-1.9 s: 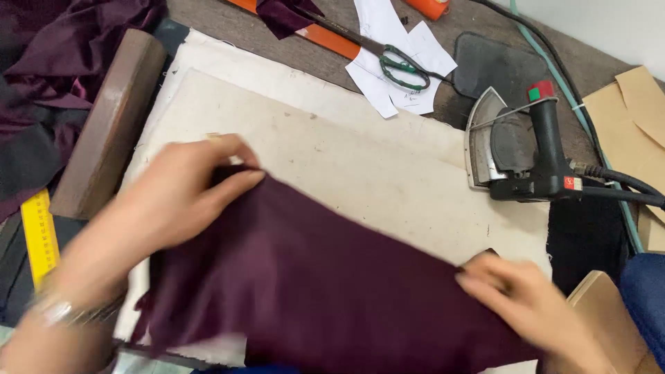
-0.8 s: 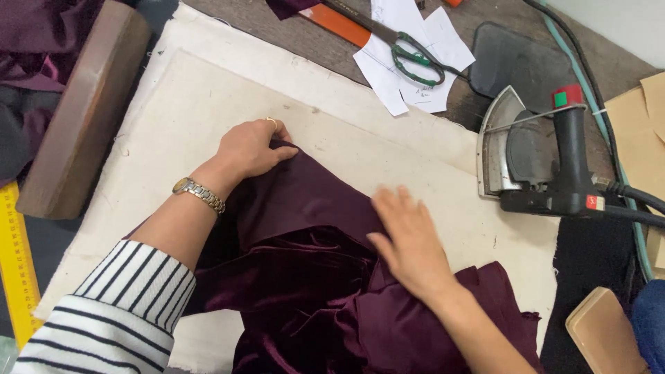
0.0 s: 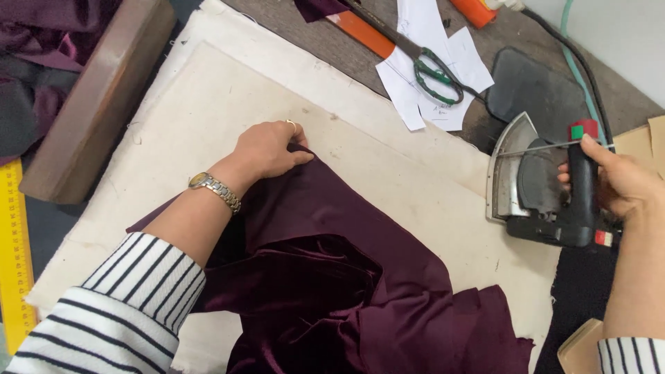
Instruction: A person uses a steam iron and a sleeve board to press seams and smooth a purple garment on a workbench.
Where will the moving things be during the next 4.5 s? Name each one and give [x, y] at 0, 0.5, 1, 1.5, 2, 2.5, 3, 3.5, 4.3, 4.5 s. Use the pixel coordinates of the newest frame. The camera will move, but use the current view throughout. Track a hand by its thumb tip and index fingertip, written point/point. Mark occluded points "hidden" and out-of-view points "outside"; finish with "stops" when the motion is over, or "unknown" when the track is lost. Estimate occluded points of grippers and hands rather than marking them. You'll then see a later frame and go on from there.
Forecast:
purple velvet garment: [338, 280] [328, 278] [323, 277] [327, 278] [334, 279] [332, 285] [336, 287] [369, 333] [373, 320] outside
steam iron with black handle: [551, 187] [507, 200] [405, 221] [399, 218] [543, 202] [541, 198] [560, 206] stops
blue padded sleeve board: [582, 351] [582, 351] [582, 351] [582, 351] [582, 351] [582, 351] [582, 351] outside outside outside
left hand: [310, 157]/[301, 152] [306, 156]/[299, 151] [303, 155]/[298, 149] [302, 153]/[299, 147] [306, 154]/[301, 149] [304, 154]/[300, 153] [307, 158]/[298, 150] [366, 231]/[362, 230] [446, 363]/[448, 349] outside
right hand: [582, 138]/[567, 162] [504, 164]/[533, 212] [385, 214]/[418, 229] [387, 220]/[425, 226] [570, 145]/[567, 176] [563, 158]/[578, 177] [605, 368]/[593, 360] outside outside outside

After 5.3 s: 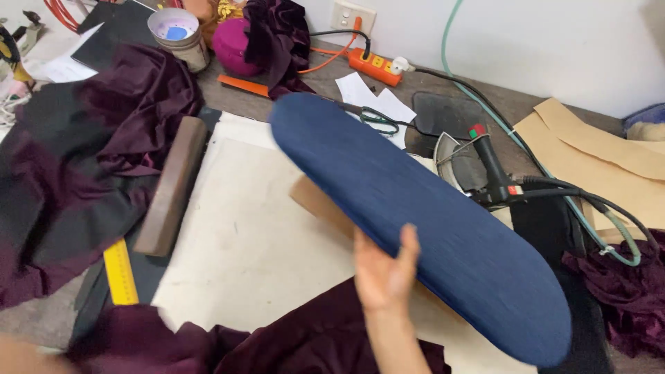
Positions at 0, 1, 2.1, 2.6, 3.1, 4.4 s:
purple velvet garment: hidden [393, 307] [429, 324] [421, 322] [449, 298] [455, 309]
blue padded sleeve board: [426, 223] [317, 178] stops
right hand: [410, 227]/[393, 212] [459, 271]/[450, 264] [524, 271]/[521, 262] [508, 276]/[504, 270] unknown

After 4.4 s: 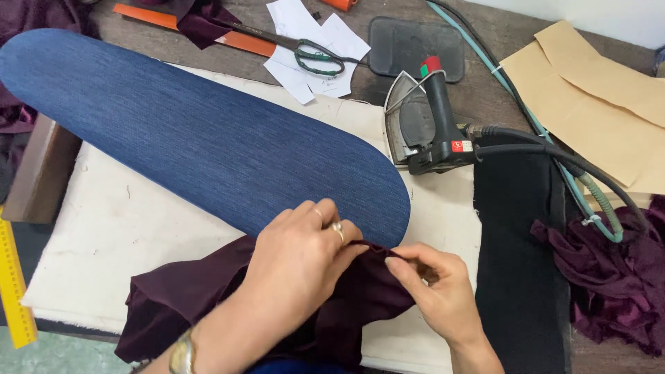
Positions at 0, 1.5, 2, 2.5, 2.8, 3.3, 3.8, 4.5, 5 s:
purple velvet garment: [327, 312] [311, 288] [320, 309] [249, 288] [245, 290] [295, 294] stops
left hand: [367, 246]/[353, 244] [349, 198]/[340, 195] [366, 217]/[355, 223] [355, 256]/[365, 211] [353, 252]/[362, 213] [334, 210]/[306, 189] [335, 199]/[331, 200] [323, 193]/[320, 197] [310, 214]/[312, 208]
right hand: [391, 261]/[386, 264] [398, 220]/[404, 214] [405, 235]/[408, 221] [412, 239]/[410, 219] [380, 233]/[362, 218] [375, 228]/[355, 212] stops

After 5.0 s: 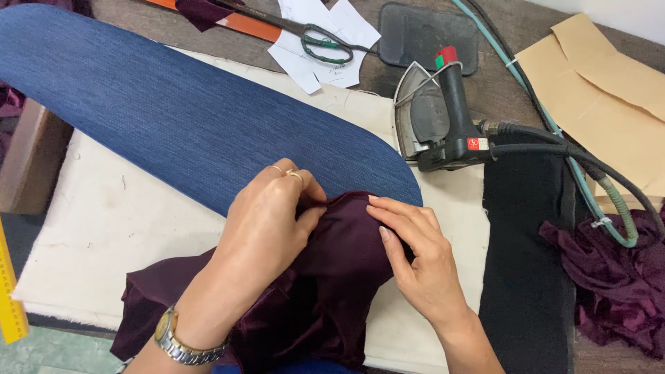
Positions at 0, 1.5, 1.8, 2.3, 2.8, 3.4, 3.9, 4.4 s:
purple velvet garment: [301, 296] [242, 293] [244, 293] [250, 284] [254, 282] [250, 287] [257, 287] [258, 288]
steam iron with black handle: [439, 119] [439, 119] [439, 119] [439, 119] [435, 116] [515, 189] [494, 273] [507, 311]
left hand: [314, 211]/[317, 204] [354, 246]/[356, 198] [359, 250]/[375, 203] [360, 252]/[379, 203] [376, 258]/[402, 214] [361, 243]/[388, 206] [370, 255]/[387, 208] [367, 253]/[384, 206]
right hand: [383, 230]/[366, 212] [386, 227]/[369, 205] [410, 217]/[394, 192] [495, 131]/[489, 120] [438, 66]/[432, 83] [523, 148]/[552, 196] [522, 284]/[516, 277] [516, 318]/[531, 320]

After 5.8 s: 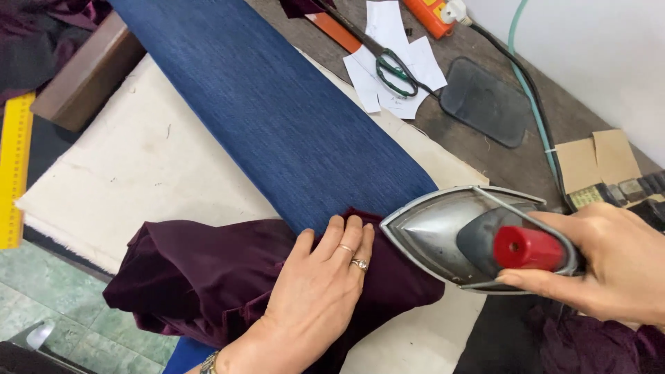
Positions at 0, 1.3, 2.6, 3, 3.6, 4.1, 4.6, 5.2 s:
purple velvet garment: [255, 280] [227, 288] [175, 331] [90, 210] [282, 273] [278, 267] [263, 307] [280, 302]
steam iron with black handle: [483, 241] [483, 277] [476, 272] stops
left hand: [353, 272]/[368, 225] [324, 331]/[318, 281] [1, 302]/outside unknown
right hand: [501, 276]/[527, 259] [486, 229]/[496, 261] [294, 303]/[274, 256] [329, 337]/[341, 346] [402, 316]/[397, 314] [358, 274]/[346, 250] [380, 287]/[371, 275] [351, 330]/[359, 311]

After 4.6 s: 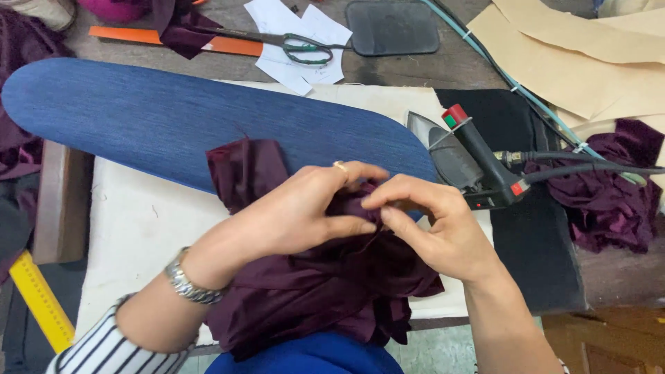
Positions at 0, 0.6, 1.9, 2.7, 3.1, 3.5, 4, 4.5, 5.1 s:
purple velvet garment: [312, 275] [324, 271] [358, 305] [355, 300] [358, 295] [362, 296] [377, 275] [401, 263] [388, 262]
left hand: [371, 229]/[383, 176] [387, 170]/[371, 173] [389, 274]/[384, 252] [369, 246]/[364, 248] [361, 247]/[363, 246] [367, 254]/[364, 257] [361, 229]/[361, 244] [391, 228]/[388, 235] [401, 199]/[370, 201]
right hand: [385, 208]/[373, 205] [392, 262]/[389, 244] [455, 237]/[457, 241] [431, 245]/[424, 243] [425, 249]/[420, 239] [435, 233]/[430, 232] [435, 216]/[436, 233] [459, 216]/[461, 225] [439, 203]/[447, 223]

